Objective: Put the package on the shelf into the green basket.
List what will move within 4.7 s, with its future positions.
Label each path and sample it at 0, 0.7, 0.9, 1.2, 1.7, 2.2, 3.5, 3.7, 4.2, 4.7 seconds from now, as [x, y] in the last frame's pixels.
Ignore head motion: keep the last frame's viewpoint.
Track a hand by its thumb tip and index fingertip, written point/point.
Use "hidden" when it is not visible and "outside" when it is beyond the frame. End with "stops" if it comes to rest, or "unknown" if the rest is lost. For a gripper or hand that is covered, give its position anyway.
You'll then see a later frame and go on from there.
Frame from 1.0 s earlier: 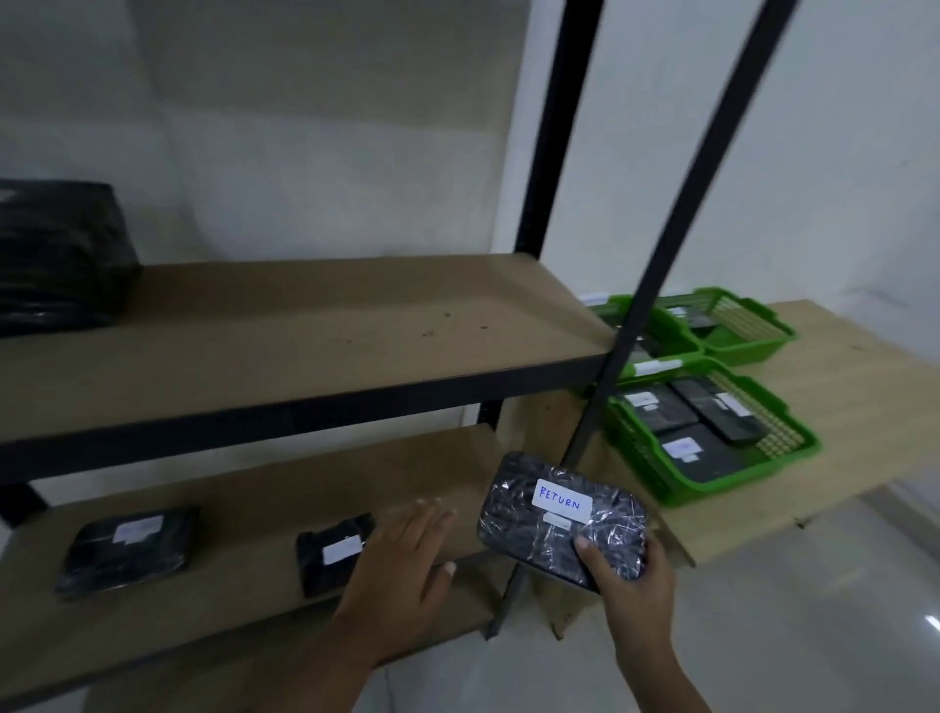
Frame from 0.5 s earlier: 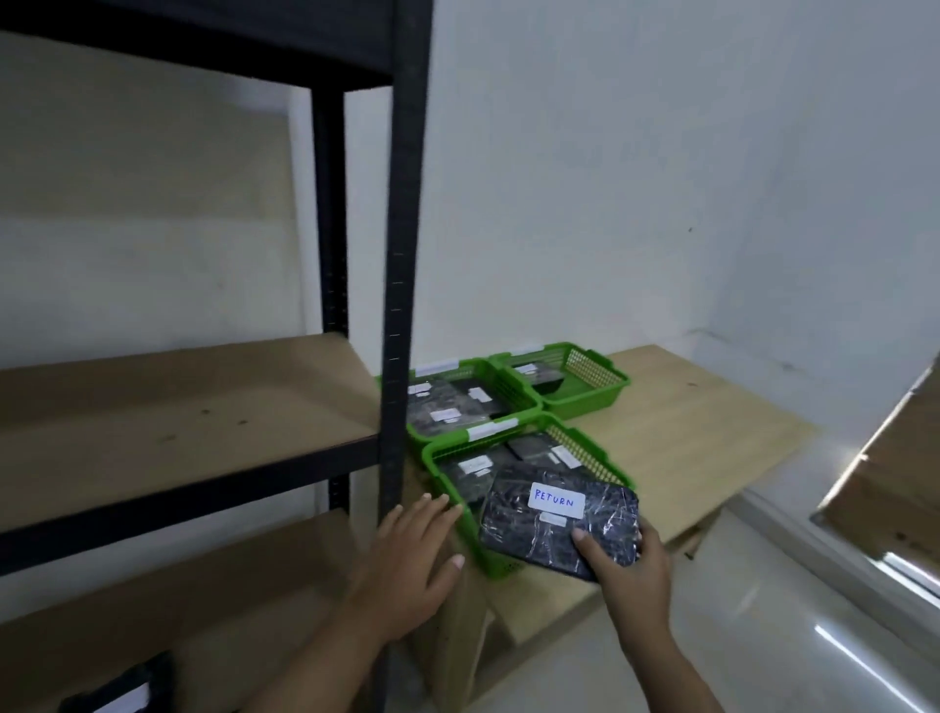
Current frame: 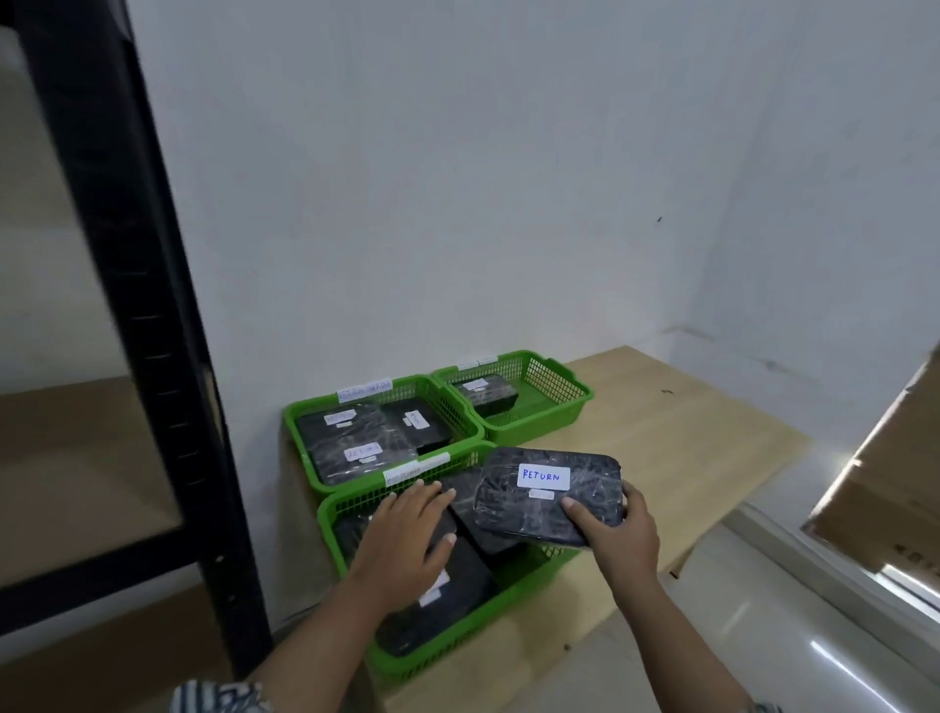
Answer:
black wrapped package with RETURN label: [548, 495] [528, 396] [518, 394] [511, 406] [502, 422] [506, 413] stops
left hand: [453, 530]/[454, 483] [482, 417]/[473, 394] [485, 413]/[471, 391] [484, 406]/[465, 386] [483, 415]/[463, 404] [493, 399]/[465, 384] outside outside outside outside
right hand: [564, 498]/[609, 479] [540, 388]/[558, 382] [532, 385]/[542, 380] [524, 392]/[527, 388] [517, 412]/[517, 412] [519, 394]/[523, 378] outside/[262, 704] outside outside outside

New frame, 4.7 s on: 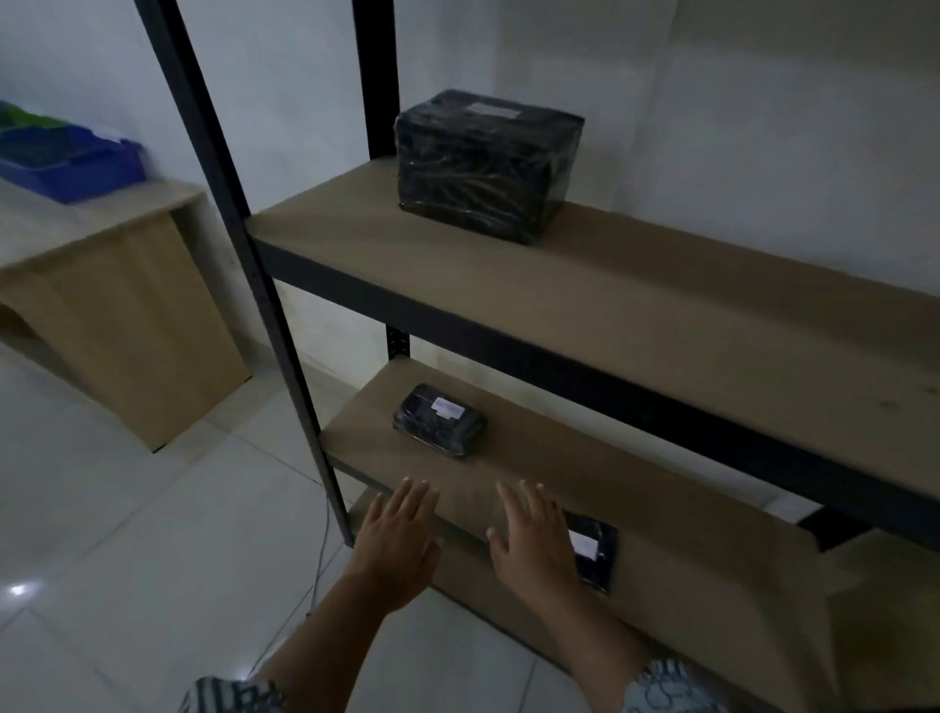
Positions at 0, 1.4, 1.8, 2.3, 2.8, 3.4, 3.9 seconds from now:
black wrapped package with RETURN label: [439, 419] [433, 422] [463, 441] [631, 575] outside outside outside
left hand: [444, 528]/[437, 472] [411, 473]/[410, 455] [413, 493]/[412, 472] [498, 568]/[513, 522] outside outside outside
right hand: [490, 521]/[500, 475] [429, 445]/[476, 405] [455, 461]/[519, 436] [618, 615]/[731, 587] outside unknown

